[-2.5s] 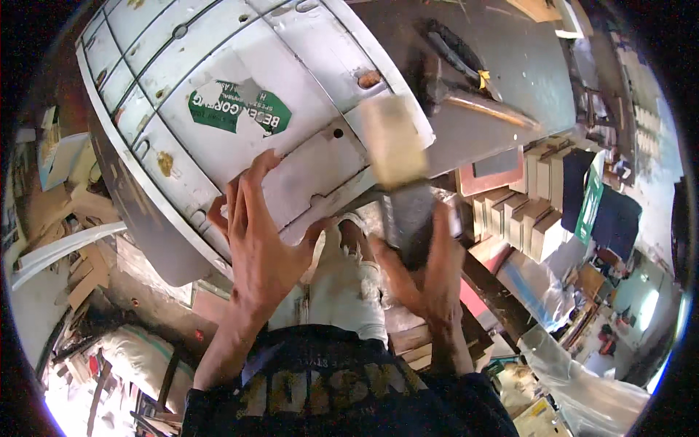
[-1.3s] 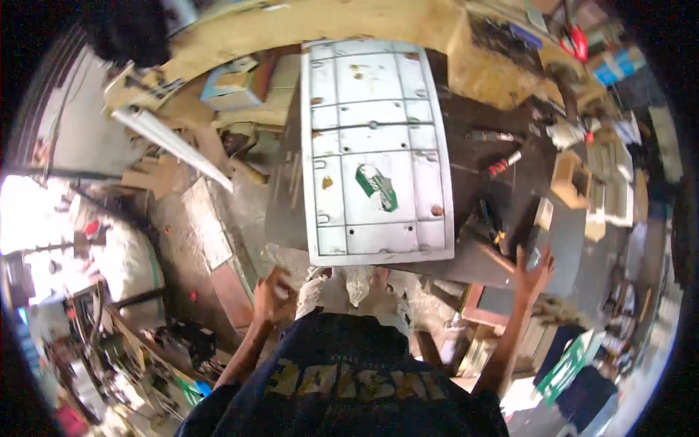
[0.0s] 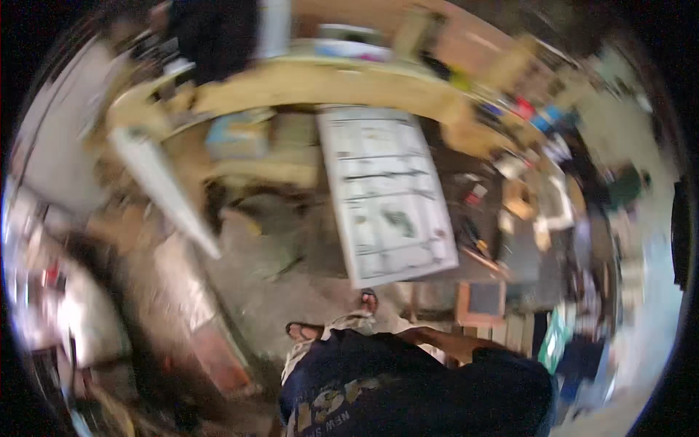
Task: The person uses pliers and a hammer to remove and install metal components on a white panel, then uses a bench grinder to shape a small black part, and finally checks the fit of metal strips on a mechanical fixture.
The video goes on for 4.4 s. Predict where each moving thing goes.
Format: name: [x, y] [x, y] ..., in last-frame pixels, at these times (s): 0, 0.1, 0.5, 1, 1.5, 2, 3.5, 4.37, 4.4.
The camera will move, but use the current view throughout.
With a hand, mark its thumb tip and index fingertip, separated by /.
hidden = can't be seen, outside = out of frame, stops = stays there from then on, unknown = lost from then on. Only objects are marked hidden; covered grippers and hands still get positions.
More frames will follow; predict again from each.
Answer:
dark steel shear lever: [88, 350] [88, 350] [88, 350] [88, 350] [88, 350] [86, 332] [72, 313] [85, 352] [85, 352]
short metal strip: hidden hidden hidden hidden hidden hidden outside [97, 426] [95, 426]
left hand: [275, 395]/[268, 387] [283, 406]/[277, 397] [326, 400]/[319, 395] outside [117, 435]/outside outside outside [100, 432]/[103, 432] [98, 431]/[101, 431]
right hand: [380, 335]/[381, 336] [394, 315]/[393, 319] [266, 271]/[271, 275] [89, 327]/[79, 330] [70, 356]/[64, 351] [88, 341]/[87, 335] [87, 325]/[88, 320] [85, 355]/[83, 348] [85, 356]/[83, 349]

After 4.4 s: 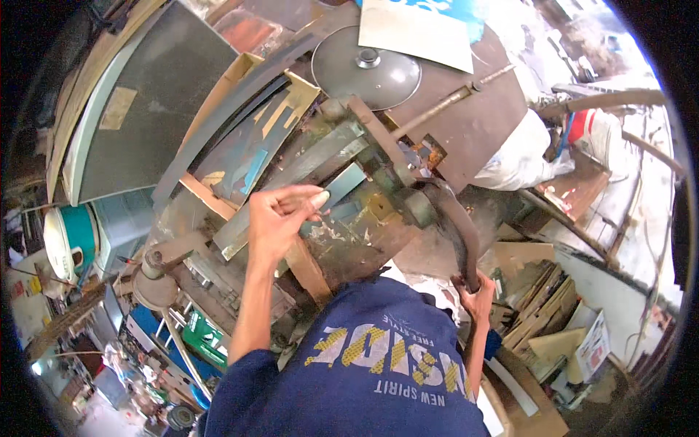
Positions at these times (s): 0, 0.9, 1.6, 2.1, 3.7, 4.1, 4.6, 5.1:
dark steel shear lever: [464, 233] [455, 251] stops
long metal strip: hidden hidden [484, 431] [484, 431] outside outside outside [122, 288]
left hand: [322, 197]/[320, 191] [332, 223]/[327, 212] [468, 305]/[460, 304] [468, 291]/[480, 261] [489, 430]/[496, 423] outside unknown
right hand: [454, 280]/[464, 275] [431, 305]/[440, 292] [464, 417]/[468, 422] [461, 427]/[475, 430] unknown

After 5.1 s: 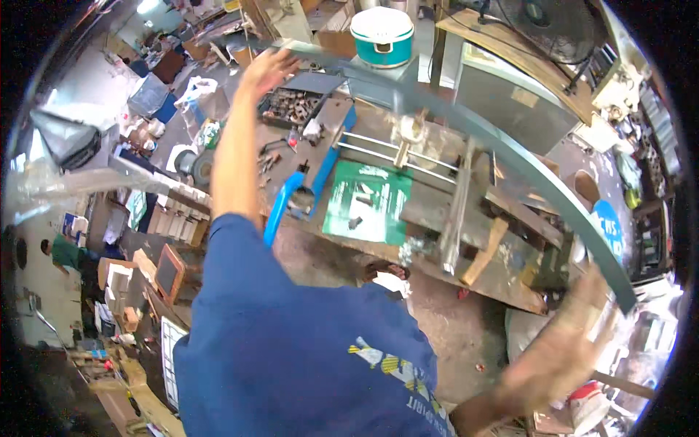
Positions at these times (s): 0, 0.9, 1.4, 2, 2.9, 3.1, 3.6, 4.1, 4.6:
dark steel shear lever: [537, 331] [537, 331] [537, 331] [536, 307] [566, 311] [581, 296] stops
long metal strip: [459, 116] [380, 150] [431, 176] [475, 186] [480, 205] [497, 208] [514, 216] [527, 220] [526, 221]
left hand: [277, 45]/[288, 44] [291, 124]/[292, 129] [357, 135]/[358, 137] [412, 207]/[404, 206] [492, 205]/[491, 194] [522, 220]/[519, 211] [523, 217]/[520, 212] [533, 223]/[528, 219] [531, 226]/[527, 219]
right hand: [598, 339]/[607, 300] [425, 174]/[436, 186] [398, 273]/[397, 268] [519, 339]/[506, 357] [573, 366]/[574, 392] [597, 339]/[600, 365] [597, 333]/[600, 357] [593, 332]/[595, 357] [593, 332]/[593, 356]

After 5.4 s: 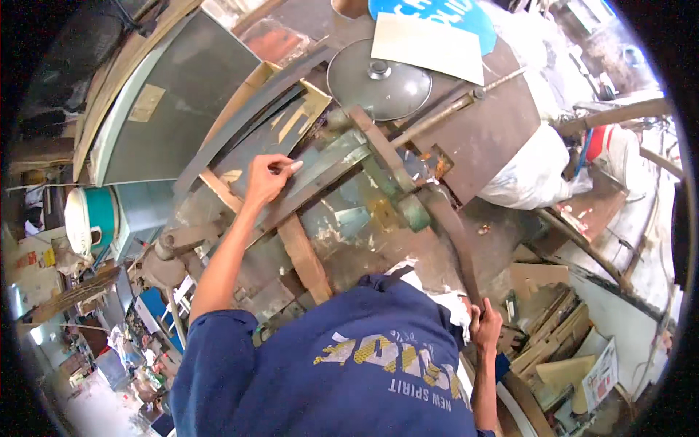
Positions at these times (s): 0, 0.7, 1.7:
dark steel shear lever: [460, 246] [438, 255] [519, 389]
cut piece of metal strip: [421, 117] [421, 117] [526, 364]
left hand: [299, 160]/[293, 160] [400, 22]/[388, 16] [543, 395]/[539, 382]
right hand: [473, 301]/[484, 300] [463, 303]/[478, 307] [530, 410]/[540, 419]

